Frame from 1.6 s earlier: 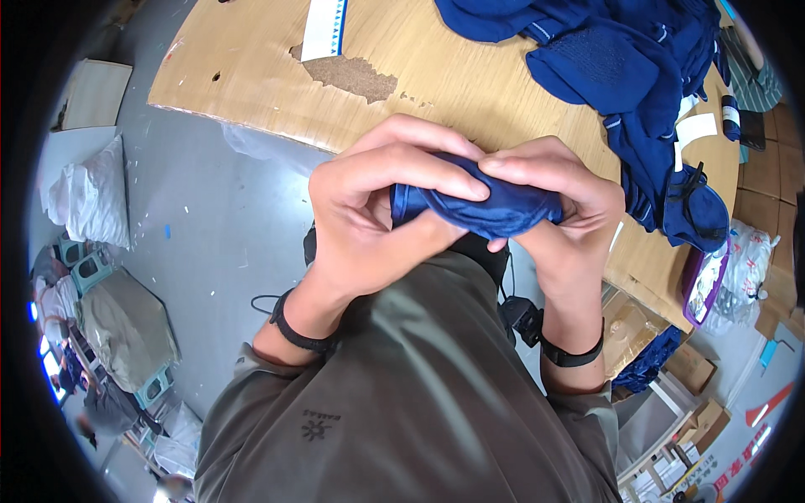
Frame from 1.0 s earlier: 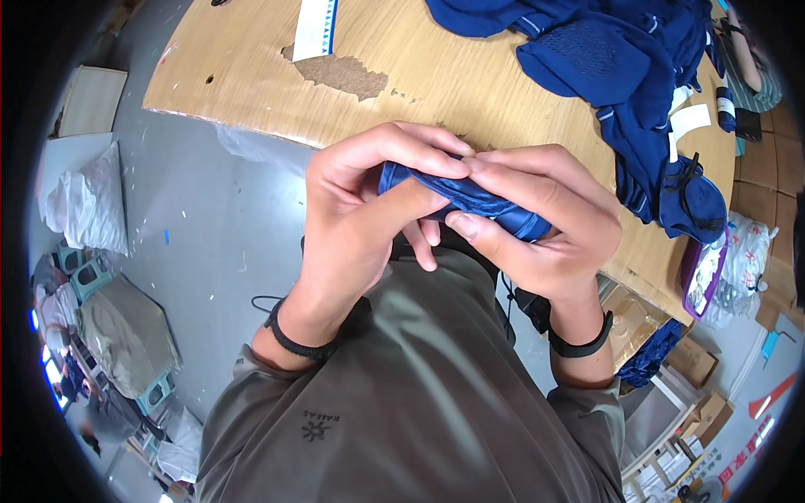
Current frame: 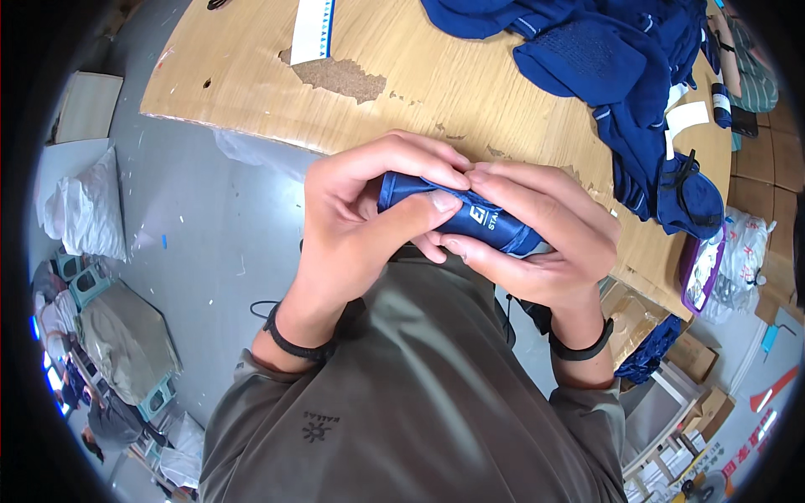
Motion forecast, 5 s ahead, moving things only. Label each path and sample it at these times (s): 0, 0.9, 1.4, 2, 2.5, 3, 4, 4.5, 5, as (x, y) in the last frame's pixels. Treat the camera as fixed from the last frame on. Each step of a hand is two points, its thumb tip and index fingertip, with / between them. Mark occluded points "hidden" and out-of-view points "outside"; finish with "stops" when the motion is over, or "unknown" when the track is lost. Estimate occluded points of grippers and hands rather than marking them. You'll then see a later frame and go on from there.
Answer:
navy satin eye mask: (465, 215) (450, 203) (443, 208) (414, 223) (410, 228) (414, 217) (418, 262) (233, 203) (178, 91)
rolled navy socks: hidden hidden hidden hidden hidden hidden hidden (286, 218) (176, 78)
left hand: (450, 202)/(461, 175) (455, 238)/(446, 157) (449, 245)/(444, 170) (425, 251)/(416, 183) (434, 255)/(415, 194) (439, 238)/(423, 187) (434, 279)/(431, 221) (221, 261)/(217, 155) (139, 131)/(174, 42)
right hand: (453, 230)/(481, 175) (465, 227)/(478, 177) (464, 217)/(469, 175) (431, 226)/(431, 190) (434, 230)/(433, 195) (436, 216)/(433, 187) (430, 271)/(438, 219) (439, 199)/(408, 189) (342, 49)/(349, 1)

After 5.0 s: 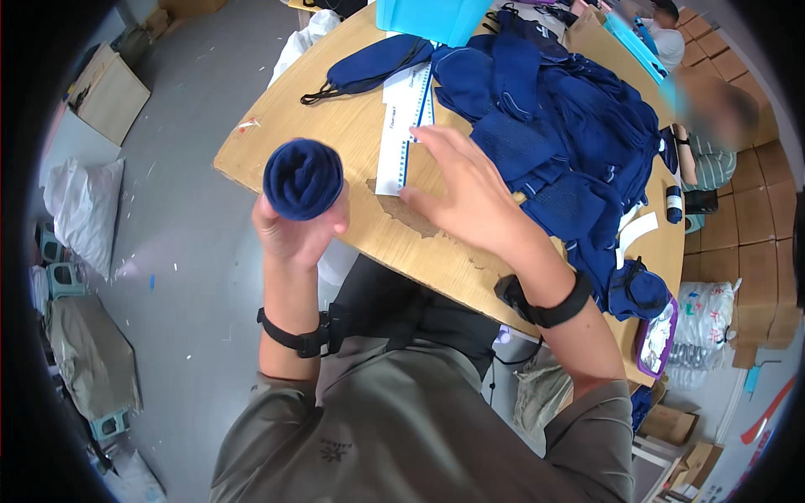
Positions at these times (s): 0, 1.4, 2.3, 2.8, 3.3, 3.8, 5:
navy satin eye mask: (303, 189) (376, 160) (392, 186) (387, 184) (421, 238) (461, 279) (463, 285)
rolled navy socks: (303, 176) (422, 138) hidden hidden hidden hidden (490, 297)
white paper label strip with blue edge: (426, 101) (424, 94) (435, 151) stops
left hand: (259, 204)/(303, 141) (384, 174)/(360, 138) (396, 193)/(392, 153) (403, 188)/(394, 155) (407, 224)/(425, 188) (467, 282)/(473, 219) (476, 303)/(460, 215)
right hand: (408, 189)/(415, 148) (441, 154)/(428, 109) (448, 153)/(450, 106) (436, 144)/(419, 108) (429, 259)/(437, 207) (489, 285)/(488, 247) (494, 317)/(497, 288)

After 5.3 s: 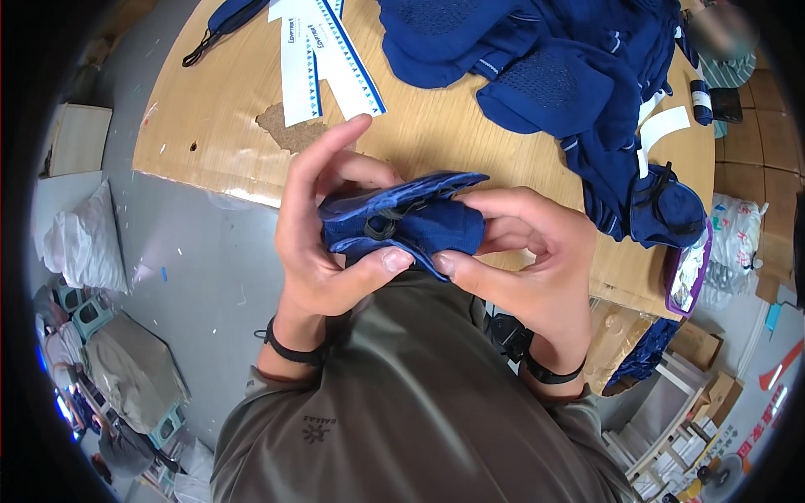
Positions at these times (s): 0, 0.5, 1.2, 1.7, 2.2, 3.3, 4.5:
navy satin eye mask: (400, 214) (397, 203) (400, 177) (412, 143) stops
rolled navy socks: (430, 229) (416, 232) (423, 228) (475, 209) (412, 248) (427, 245) (466, 296)
left hand: (415, 252)/(352, 115) (422, 270)/(356, 107) (351, 164)/(367, 121) (356, 126)/(342, 74) (413, 274)/(387, 174) (423, 277)/(425, 188) (459, 332)/(453, 239)
right hand: (442, 258)/(459, 209) (435, 267)/(439, 204) (451, 258)/(467, 203) (496, 243)/(521, 185) (443, 281)/(466, 220) (447, 252)/(472, 240) (467, 301)/(487, 263)

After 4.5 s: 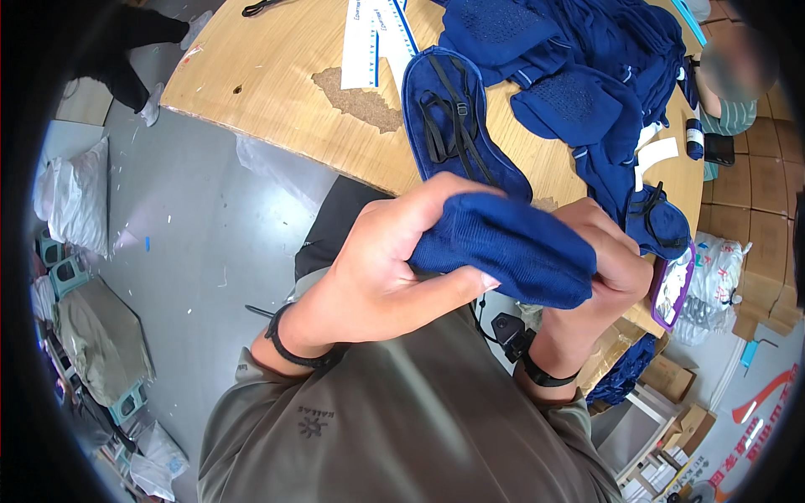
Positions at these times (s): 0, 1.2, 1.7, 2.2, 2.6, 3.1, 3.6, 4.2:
rolled navy socks: (503, 248) (465, 284) (451, 254) (434, 245) (449, 233) (430, 213) (447, 299) (484, 278)
left hand: (493, 283)/(496, 197) (457, 287)/(473, 236) (456, 227)/(464, 227) (431, 196)/(437, 212) (445, 239)/(437, 203) (408, 203)/(405, 211) (452, 307)/(448, 270) (457, 283)/(470, 250)
right hand: (503, 253)/(526, 217) (491, 283)/(500, 245) (484, 241)/(486, 224) (483, 265)/(482, 245) (472, 248)/(485, 203) (453, 223)/(454, 188) (458, 303)/(466, 262) (479, 298)/(496, 260)

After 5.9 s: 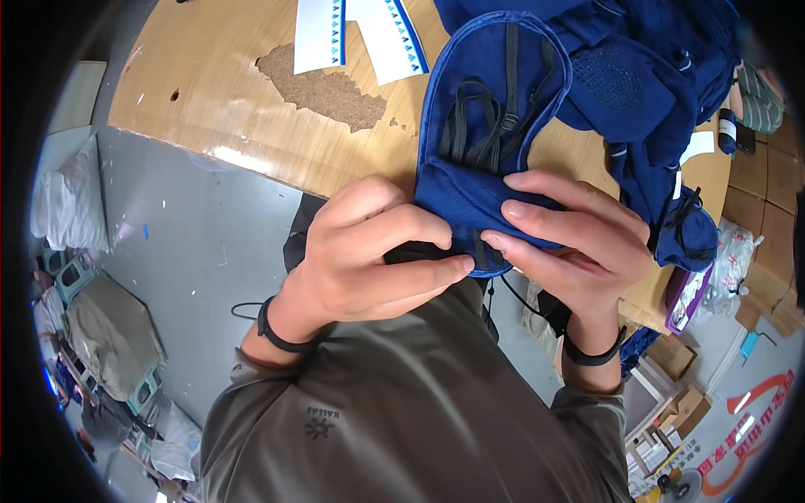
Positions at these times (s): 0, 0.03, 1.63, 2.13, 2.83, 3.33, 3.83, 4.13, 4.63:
navy satin eye mask: (484, 138) (484, 140) (491, 139) (515, 115) (515, 114) (516, 114) (502, 125) (498, 123) (490, 132)
rolled navy socks: (481, 205) (480, 203) (480, 205) (445, 194) (456, 161) hidden hidden hidden hidden
left hand: (444, 260)/(452, 257) (443, 259)/(453, 258) (432, 244)/(437, 248) (419, 221)/(425, 219) (444, 150)/(442, 146) (433, 194)/(475, 175) (430, 178)/(456, 96) (449, 185)/(458, 111) (398, 173)/(393, 40)
right hand: (498, 231)/(514, 207) (497, 232)/(514, 207) (495, 234)/(498, 220) (468, 256)/(480, 208) (474, 175)/(490, 152) (488, 150)/(490, 147) (470, 199)/(486, 142) (476, 183)/(488, 148) (487, 176)/(504, 143)

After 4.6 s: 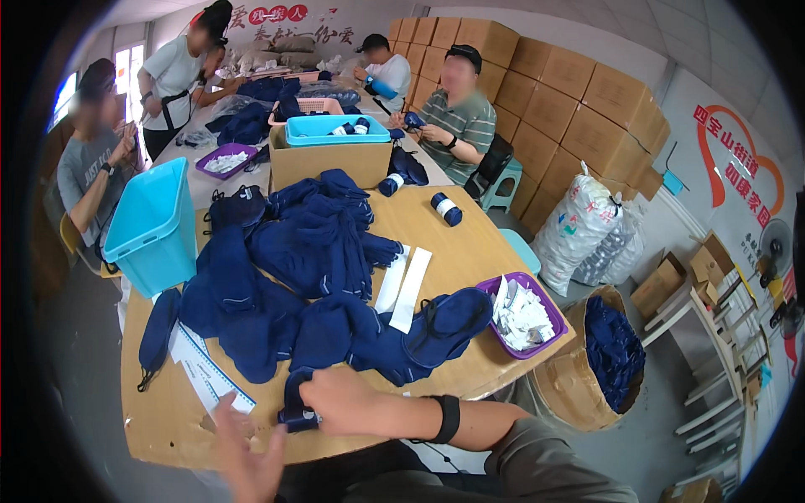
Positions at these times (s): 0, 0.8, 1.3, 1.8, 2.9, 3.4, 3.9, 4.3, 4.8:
navy satin eye mask: (298, 405) (307, 422) (311, 444) (293, 469) outside (286, 470) (305, 463) (313, 460) (319, 461)
left hand: (281, 446)/(234, 399) (305, 458)/(323, 448) (325, 470)/(327, 461) (300, 481)/(275, 456) outside/(285, 493) (283, 469)/(270, 456) (296, 452)/(286, 448) (305, 446)/(297, 445) (300, 450)/(304, 449)
right hand: (323, 421)/(314, 401) (336, 439)/(324, 425) (345, 475)/(330, 458) (305, 479)/(293, 447) (325, 501)/(294, 479) (303, 469)/(283, 441) (311, 449)/(286, 432) (324, 444)/(297, 436) (335, 443)/(308, 444)

